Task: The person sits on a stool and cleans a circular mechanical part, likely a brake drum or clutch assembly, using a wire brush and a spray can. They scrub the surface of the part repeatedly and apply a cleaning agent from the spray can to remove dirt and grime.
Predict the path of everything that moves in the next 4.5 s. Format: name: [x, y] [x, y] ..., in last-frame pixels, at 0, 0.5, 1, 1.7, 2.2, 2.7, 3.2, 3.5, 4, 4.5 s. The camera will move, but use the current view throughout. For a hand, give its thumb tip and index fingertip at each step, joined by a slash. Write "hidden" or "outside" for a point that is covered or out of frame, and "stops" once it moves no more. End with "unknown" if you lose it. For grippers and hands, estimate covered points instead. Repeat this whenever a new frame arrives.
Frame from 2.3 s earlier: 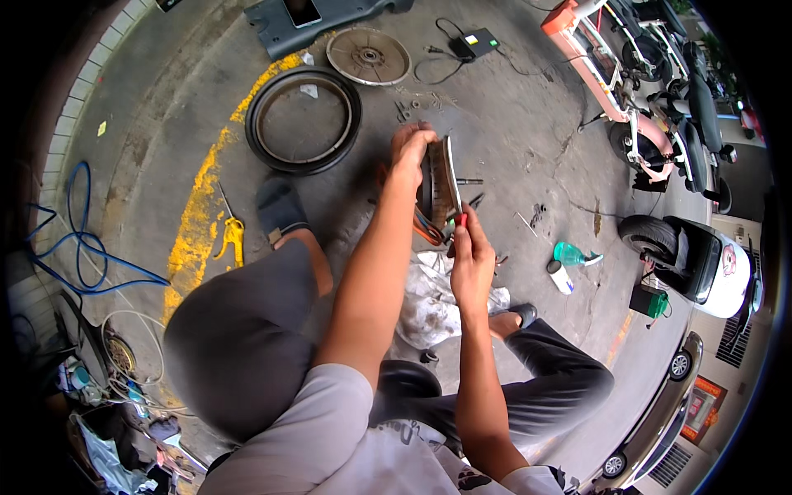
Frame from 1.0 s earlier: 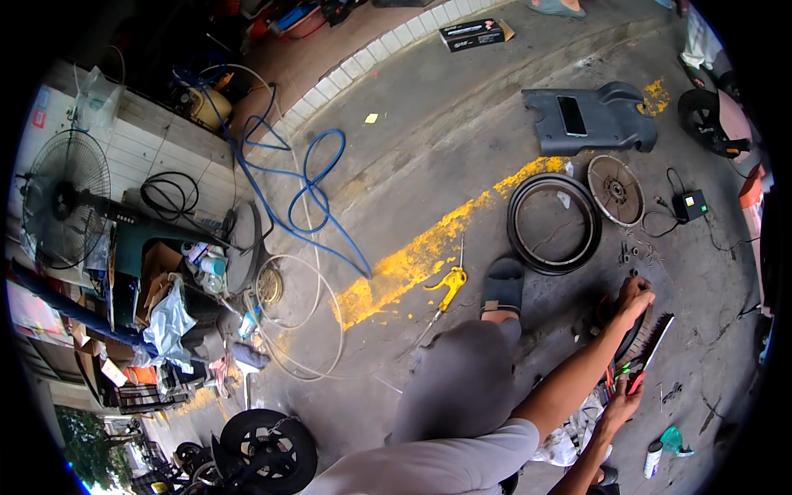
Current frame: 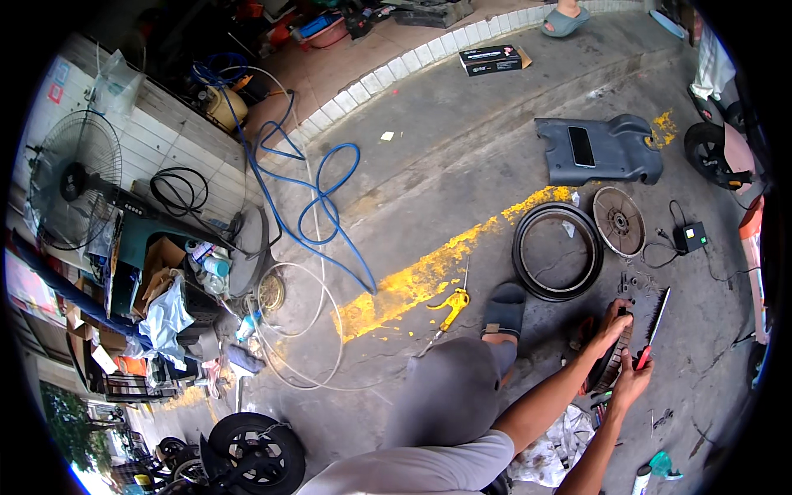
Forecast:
round rusty motor stator with axle: [611, 355] [621, 355] [615, 350] [601, 342] [610, 345] stops
wire brush with red handle: [653, 330] [665, 338] [628, 372] [616, 360] [628, 358] [636, 356] [630, 395] [645, 375] [652, 353] [619, 410]
left hand: [629, 320]/[630, 305] [643, 315]/[643, 303] [636, 309]/[636, 299] [619, 299]/[622, 292] [630, 299]/[631, 292] [634, 299]/[635, 294] [635, 302]/[637, 293] [636, 301]/[638, 296] [635, 309]/[638, 305] [631, 307]/[635, 300]
right hand: [629, 351]/[641, 354] [654, 359]/[648, 368] [618, 407]/[610, 407] [604, 398]/[600, 396] [612, 398]/[610, 395] [619, 395]/[618, 394] [597, 410]/[600, 417] [613, 385]/[617, 395] [623, 365]/[629, 375] [603, 428]/[592, 434]

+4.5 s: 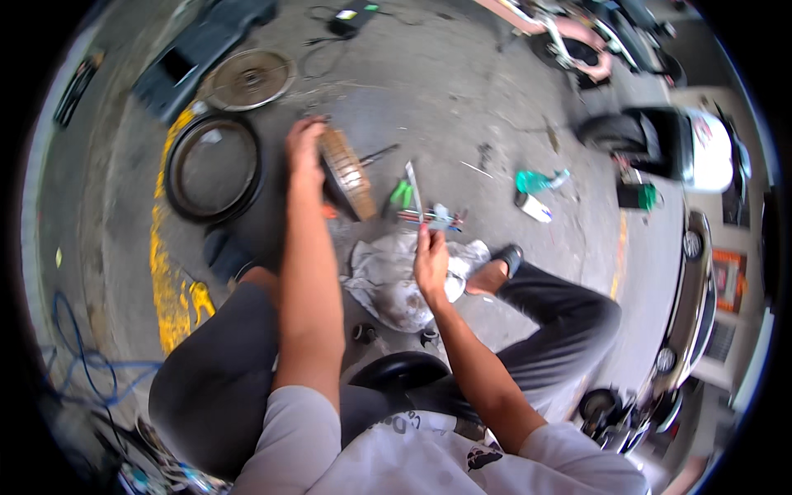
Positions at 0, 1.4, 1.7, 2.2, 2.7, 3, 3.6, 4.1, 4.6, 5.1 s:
round rusty motor stator with axle: [346, 173] [354, 192] [368, 196] [369, 199] [367, 198] stops
wire brush with red handle: [417, 202] [418, 259] [418, 259] [418, 259] [418, 259] hidden hidden hidden hidden hidden
aerosol spray can with red straw: [533, 208] [517, 214] [538, 228] [504, 259] [442, 280] [436, 278] [432, 279] [429, 273] [424, 268] [424, 268]
left hand: [320, 129]/[320, 118] [347, 150]/[345, 139] [348, 158]/[343, 146] [350, 161]/[348, 147] [351, 159]/[348, 146] [345, 158]/[344, 147] [345, 160]/[344, 148] stops
right hand: [421, 228]/[422, 240] [534, 214]/[527, 212] [559, 222]/[544, 206] [512, 250]/[526, 191] [422, 261]/[436, 214] [416, 255]/[430, 208] [409, 255]/[422, 211] [405, 247]/[419, 200] [396, 240]/[410, 195] [396, 238]/[410, 193]

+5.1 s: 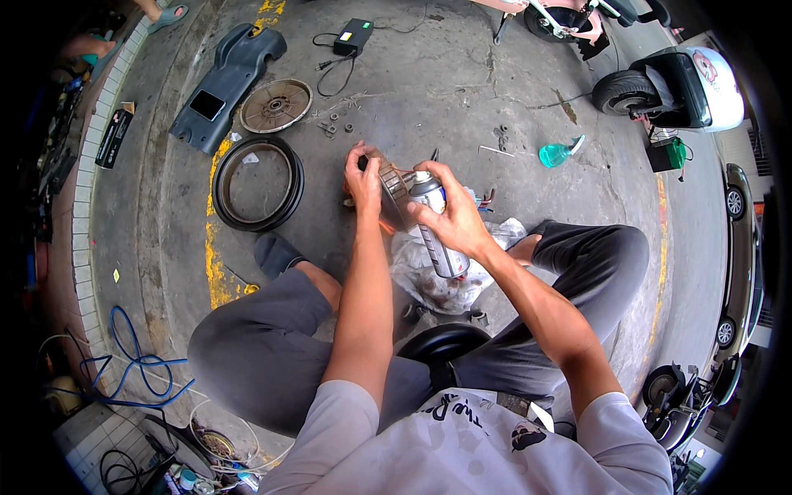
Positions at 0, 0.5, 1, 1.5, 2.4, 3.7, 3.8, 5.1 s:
round rusty motor stator with axle: [392, 193] [391, 194] [374, 196] [366, 196] [373, 187] stops
aerosol spray can with red straw: [438, 226] [444, 222] [451, 219] [453, 228] [438, 247] [440, 236] [441, 236] [443, 229]
left hand: [375, 160]/[372, 148] [373, 160]/[371, 151] [351, 171]/[349, 155] [338, 160]/[335, 150] [344, 152]/[343, 146] stops
right hand: [415, 209]/[422, 169] [420, 203]/[429, 162] [430, 198]/[438, 160] [429, 214]/[430, 171] [416, 240]/[416, 198] [419, 225]/[425, 183] [419, 225]/[425, 182] [421, 217]/[429, 172]

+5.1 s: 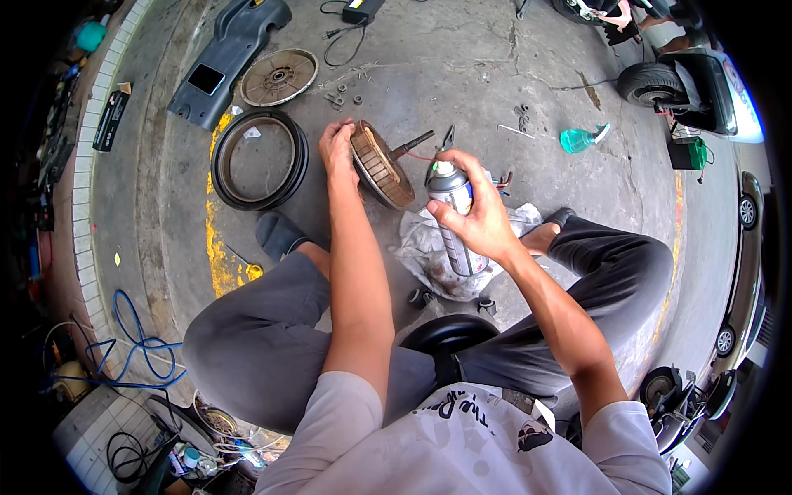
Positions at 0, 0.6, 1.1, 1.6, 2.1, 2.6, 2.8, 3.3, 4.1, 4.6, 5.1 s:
round rusty motor stator with axle: [381, 165] [380, 165] [379, 165] [381, 164] [381, 164] [378, 162] [376, 161] [377, 147] [385, 161] [387, 157] [379, 161]
aerosol spray can with red straw: [457, 220] [455, 218] [455, 214] [452, 218] [443, 221] [412, 230] [407, 231] [405, 196] [446, 231] [453, 237] [448, 245]
left hand: [353, 124]/[351, 119] [350, 126]/[350, 119] [350, 126]/[350, 120] [351, 125]/[350, 119] [352, 124]/[351, 118] [346, 124]/[346, 119] [340, 118]/[346, 115] [363, 127]/[362, 115] [364, 123]/[364, 110] [361, 119]/[359, 109] [346, 124]/[344, 115]
right hand: [434, 205]/[445, 156] [431, 205]/[443, 157] [434, 204]/[445, 155] [430, 215]/[439, 161] [421, 218]/[443, 177] [402, 213]/[418, 191] [398, 218]/[412, 194] [389, 190]/[409, 158] [429, 226]/[435, 175] [437, 227]/[439, 182] [430, 237]/[429, 194]

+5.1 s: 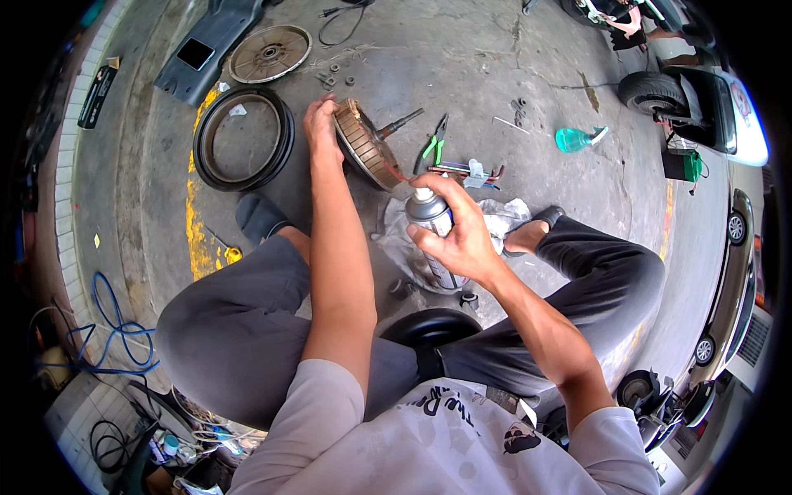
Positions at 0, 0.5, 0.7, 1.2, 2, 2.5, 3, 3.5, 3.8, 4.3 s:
round rusty motor stator with axle: [368, 145] [366, 144] [368, 144] [365, 145] [352, 145] [392, 144] [411, 159] [387, 156] [384, 154] [379, 153]
wire brush with red handle: [464, 197] [464, 197] [464, 197] [464, 197] [494, 218] [482, 191] [452, 168] [420, 116] [411, 95] [293, 225]
aerosol spray can with red straw: [436, 239] [450, 240] [474, 214] [547, 176] stops
left hand: [336, 105]/[334, 95] [334, 105]/[334, 94] [336, 104]/[336, 93] [337, 102]/[338, 93] [323, 106]/[327, 95] [373, 96]/[370, 85] [413, 105]/[407, 96] [393, 111]/[384, 99] [383, 109]/[378, 98] [360, 107]/[355, 97]
right hand: [417, 229]/[419, 183] [429, 227]/[432, 185] [461, 199]/[478, 157] [543, 171]/[565, 173] [445, 228]/[455, 234] [451, 182]/[441, 182] [443, 173]/[440, 170] [424, 139]/[421, 138] [440, 126]/[432, 129] [412, 203]/[413, 197]

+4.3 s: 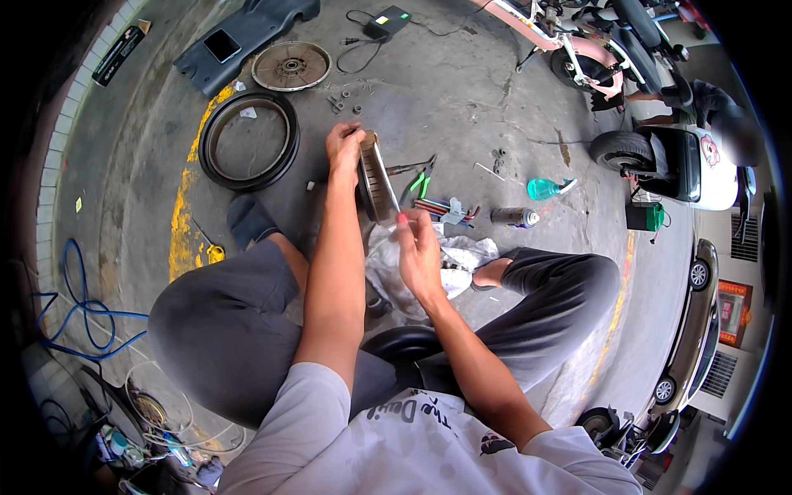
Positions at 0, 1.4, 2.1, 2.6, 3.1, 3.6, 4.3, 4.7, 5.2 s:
wire brush with red handle: [387, 184] [384, 142] [371, 163] [383, 134] [369, 147] [358, 179] [363, 172] [370, 150] [361, 186]
right hand: [405, 223]/[405, 219] [403, 176]/[402, 176] [411, 205]/[410, 202] [410, 171]/[409, 171] [399, 180]/[400, 179] [406, 221]/[408, 218] [404, 216]/[406, 212] [408, 190]/[408, 188] [399, 237]/[403, 235]

